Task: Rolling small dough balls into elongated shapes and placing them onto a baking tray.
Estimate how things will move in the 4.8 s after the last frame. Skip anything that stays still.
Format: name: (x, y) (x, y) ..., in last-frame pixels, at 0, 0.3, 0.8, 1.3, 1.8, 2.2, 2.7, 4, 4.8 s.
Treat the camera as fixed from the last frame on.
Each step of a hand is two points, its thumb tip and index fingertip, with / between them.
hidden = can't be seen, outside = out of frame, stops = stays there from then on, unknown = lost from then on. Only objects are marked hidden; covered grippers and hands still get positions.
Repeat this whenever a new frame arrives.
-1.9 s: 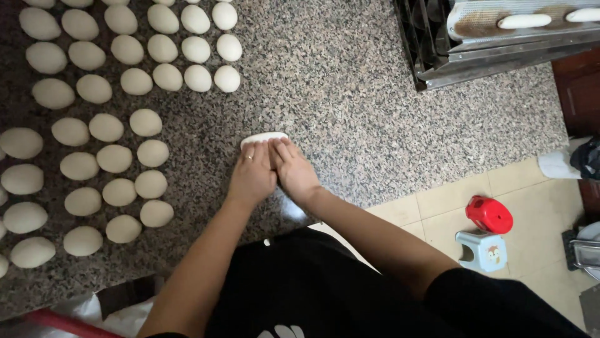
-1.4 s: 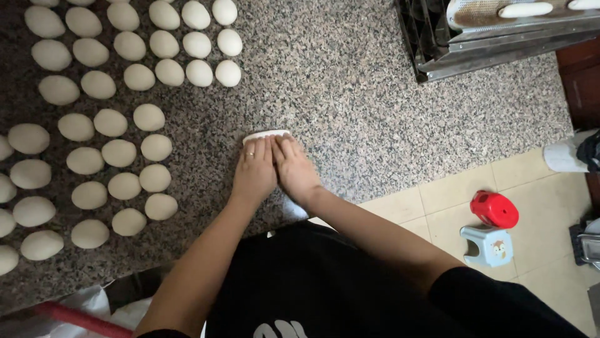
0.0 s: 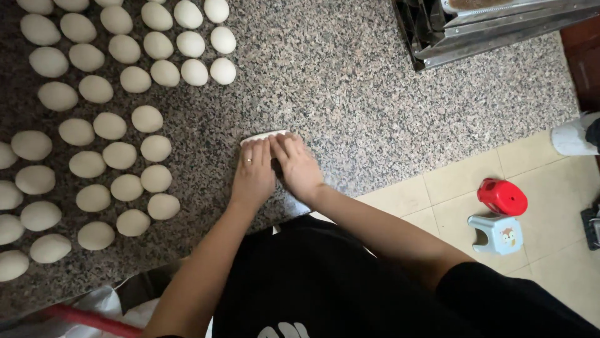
white dough piece: (264, 137) (267, 141) (270, 143) (271, 146) (274, 149) (273, 148) (277, 153) hidden hidden
left hand: (269, 166)/(266, 139) (272, 173)/(269, 146) (273, 174)/(272, 146) (276, 176)/(275, 147) (274, 184)/(274, 156) (273, 177)/(275, 152) (273, 181)/(277, 160) (286, 138)/(260, 106) (286, 119)/(259, 85)
right hand: (279, 160)/(269, 136) (283, 169)/(275, 146) (285, 169)/(276, 146) (282, 178)/(279, 145) (290, 172)/(282, 153) (288, 169)/(279, 150) (291, 174)/(282, 162) (269, 131)/(266, 99) (268, 108)/(271, 79)

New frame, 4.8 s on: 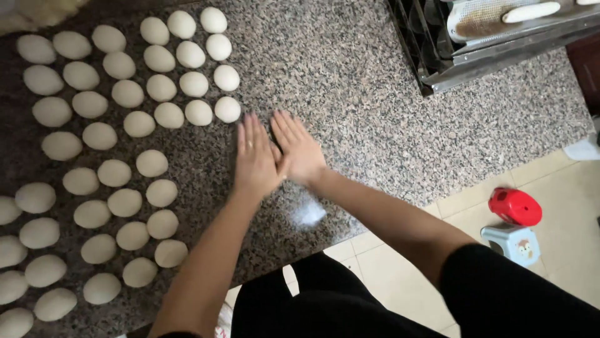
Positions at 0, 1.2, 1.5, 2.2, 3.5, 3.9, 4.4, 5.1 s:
white dough piece: hidden (298, 215) (300, 220) (377, 162) outside outside outside outside
left hand: (288, 153)/(259, 121) (283, 236)/(270, 204) (280, 238)/(275, 218) (354, 179)/(357, 164) outside outside outside (405, 93)/(384, 81)
right hand: (270, 145)/(271, 116) (322, 226)/(319, 186) (317, 226)/(318, 211) (400, 174)/(393, 158) outside outside outside (461, 81)/(462, 79)

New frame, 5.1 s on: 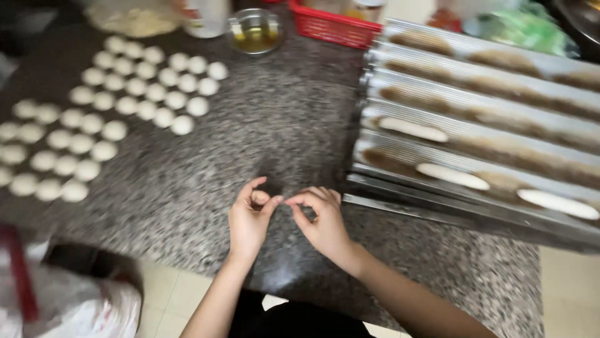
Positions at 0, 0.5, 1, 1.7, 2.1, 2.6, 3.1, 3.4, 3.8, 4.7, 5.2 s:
white dough piece: hidden outside outside outside outside outside (70, 212) (122, 209) (117, 201) (127, 208) (132, 159)
left hand: (279, 200)/(265, 183) (103, 245)/(98, 233) outside/(6, 243) outside outside outside/(19, 181) (82, 226)/(95, 215) (129, 205)/(147, 206) (130, 179)/(144, 187) (111, 178)/(141, 198) (136, 219)/(156, 224)
right hand: (292, 208)/(286, 205) (111, 255)/(99, 253) (76, 239)/(79, 233) outside (49, 191)/(58, 187) (8, 185)/(34, 187) (111, 195)/(98, 212) (141, 195)/(126, 211) (163, 184)/(143, 204) (165, 201)/(163, 207) (146, 185)/(140, 172)

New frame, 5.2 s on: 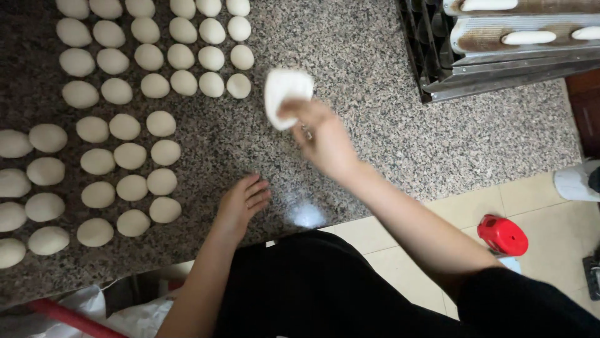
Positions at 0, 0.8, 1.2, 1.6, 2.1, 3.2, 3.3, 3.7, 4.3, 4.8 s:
white dough piece: (287, 96) (276, 153) (273, 144) (271, 150) (267, 147) (276, 145) (277, 152) (267, 138) stops
left hand: (249, 179)/(256, 179) (275, 145)/(270, 134) (273, 162)/(266, 165) (251, 150)/(244, 140) (252, 127)/(251, 126) (265, 146)/(262, 128) (269, 152)/(266, 132) (269, 163)/(266, 141) (272, 164)/(272, 142) (274, 165)/(268, 138)
right hand: (295, 125)/(284, 112) (299, 139)/(292, 132) (334, 153)/(329, 146) (300, 141)/(291, 131) (267, 131)/(269, 126) (284, 143)/(272, 125) (282, 147)/(270, 129) (282, 160)/(271, 142) (284, 165)/(274, 144) (283, 161)/(272, 139)

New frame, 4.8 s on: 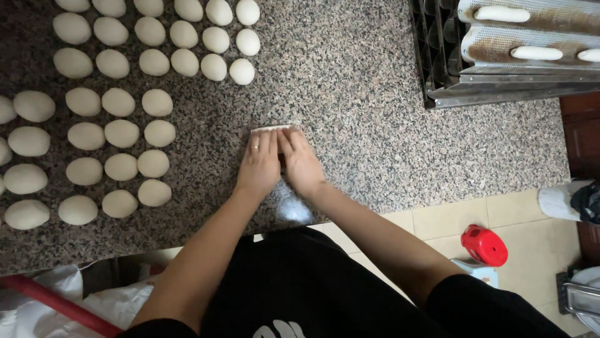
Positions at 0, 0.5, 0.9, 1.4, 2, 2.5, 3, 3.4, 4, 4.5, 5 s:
white dough piece: (274, 130) (273, 142) (274, 139) (275, 138) (277, 147) (275, 148) (276, 153) (275, 155) (278, 159) hidden hidden
left hand: (276, 157)/(273, 129) (269, 163)/(270, 134) (275, 168)/(276, 142) (275, 170)/(274, 138) (275, 173)/(274, 139) (272, 180)/(276, 155) (275, 184)/(279, 159) (275, 190)/(274, 160) (275, 190)/(277, 165) (289, 174)/(274, 144) (286, 129)/(267, 94)
right hand: (286, 154)/(278, 130) (293, 150)/(281, 135) (282, 172)/(278, 146) (284, 169)/(280, 138) (285, 168)/(283, 142) (284, 179)/(278, 154) (285, 183)/(280, 158) (286, 184)/(281, 159) (285, 187)/(277, 166) (277, 164)/(273, 140) (270, 119)/(278, 93)

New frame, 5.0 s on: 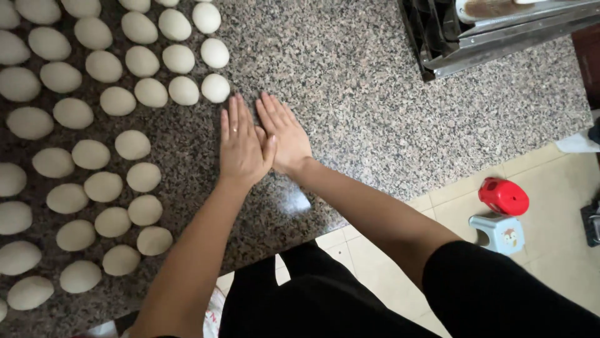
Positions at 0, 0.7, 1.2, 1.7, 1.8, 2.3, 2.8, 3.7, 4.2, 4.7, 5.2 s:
white dough piece: hidden hidden hidden (270, 188) (271, 187) (277, 185) (282, 191) (291, 201) (332, 183) (407, 164) (452, 107)
left hand: (274, 136)/(245, 103) (281, 137)/(256, 104) (276, 130)/(243, 98) (290, 192)/(266, 159) (278, 151)/(252, 121) (301, 213)/(280, 179) (282, 145)/(255, 115) (282, 223)/(273, 206) (327, 208)/(313, 192) (388, 182)/(385, 165) (431, 122)/(432, 103)
right hand: (254, 130)/(256, 100) (263, 126)/(258, 98) (258, 124)/(271, 90) (275, 188)/(265, 159) (261, 143)/(270, 111) (283, 199)/(276, 174) (262, 138)/(267, 106) (309, 210)/(307, 195) (357, 194)/(346, 171) (434, 176)/(427, 157) (487, 119)/(479, 104)

